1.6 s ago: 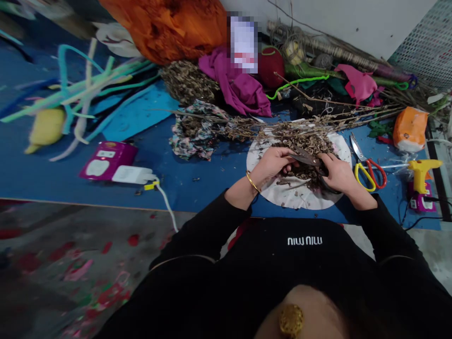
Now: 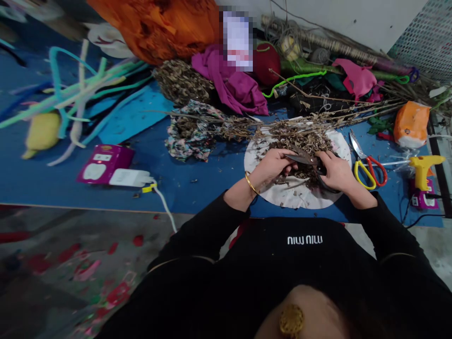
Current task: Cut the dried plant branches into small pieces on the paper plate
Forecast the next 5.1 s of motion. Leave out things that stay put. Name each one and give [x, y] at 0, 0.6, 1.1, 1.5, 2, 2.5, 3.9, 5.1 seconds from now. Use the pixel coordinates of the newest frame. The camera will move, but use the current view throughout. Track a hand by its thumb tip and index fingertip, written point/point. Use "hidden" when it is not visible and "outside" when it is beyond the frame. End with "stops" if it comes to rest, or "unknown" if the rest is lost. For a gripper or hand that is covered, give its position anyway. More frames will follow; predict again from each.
short bunch of dried twigs: [290, 162] [289, 163] [289, 160] [288, 162] [288, 161] [290, 158] [276, 165] hidden
left hand: [293, 163]/[300, 162] [290, 165]/[294, 168] [295, 161]/[296, 163] [292, 164]/[296, 164] [291, 165]/[296, 162] [297, 160]/[294, 163] [279, 157]/[280, 165] [270, 137]/[256, 121]
right hand: [317, 169]/[315, 155] [318, 170]/[314, 156] [318, 169]/[315, 157] [318, 170]/[315, 156] [317, 171]/[314, 157] [318, 170]/[315, 160] [346, 110]/[340, 110] [365, 105]/[361, 106]

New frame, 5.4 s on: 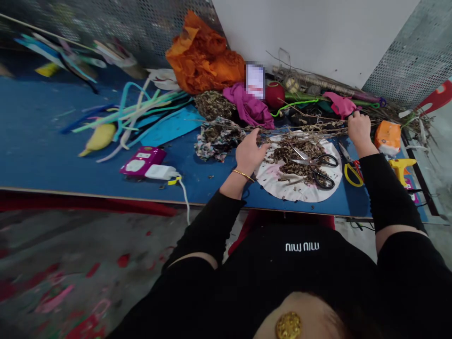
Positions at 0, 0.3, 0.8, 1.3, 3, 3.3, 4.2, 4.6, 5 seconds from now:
dark metal scissors: [311, 162] [311, 162] [311, 162] [311, 162] [311, 162] [311, 162] [310, 163] [314, 163] [330, 146]
long bunch of dried leafy branches: [309, 130] [308, 130] [304, 132] [297, 140] [335, 37] [314, 129] [263, 158] [260, 159] [257, 159]
left hand: [272, 142]/[259, 129] [267, 141]/[255, 128] [267, 143]/[259, 129] [285, 159]/[288, 156] [349, 71]/[334, 19] [312, 135]/[319, 117] [289, 151]/[292, 147] stops
right hand: [351, 121]/[350, 121] [355, 120]/[353, 121] [342, 123]/[338, 123] [306, 134]/[300, 131] outside [336, 113]/[337, 119] [321, 177]/[315, 156] [321, 171]/[319, 158] [321, 155]/[322, 146]

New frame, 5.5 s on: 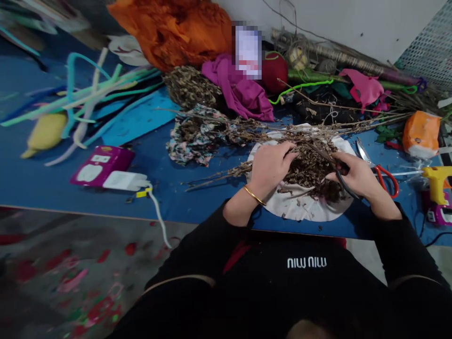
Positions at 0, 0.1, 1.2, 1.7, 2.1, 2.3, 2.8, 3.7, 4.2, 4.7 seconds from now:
dark metal scissors: [331, 161] [331, 162] [330, 164] [325, 165] [324, 164] [324, 164] [327, 163] [324, 164] stops
long bunch of dried leafy branches: [258, 166] [258, 166] [259, 174] [256, 175] stops
left hand: [295, 152]/[295, 150] [295, 154]/[295, 151] [297, 159]/[296, 165] [296, 159]/[294, 166] [297, 162]/[291, 170] [297, 162]/[290, 171] [297, 160]/[292, 169] [297, 160]/[297, 165] [297, 161]/[290, 171] [297, 163]/[291, 174]

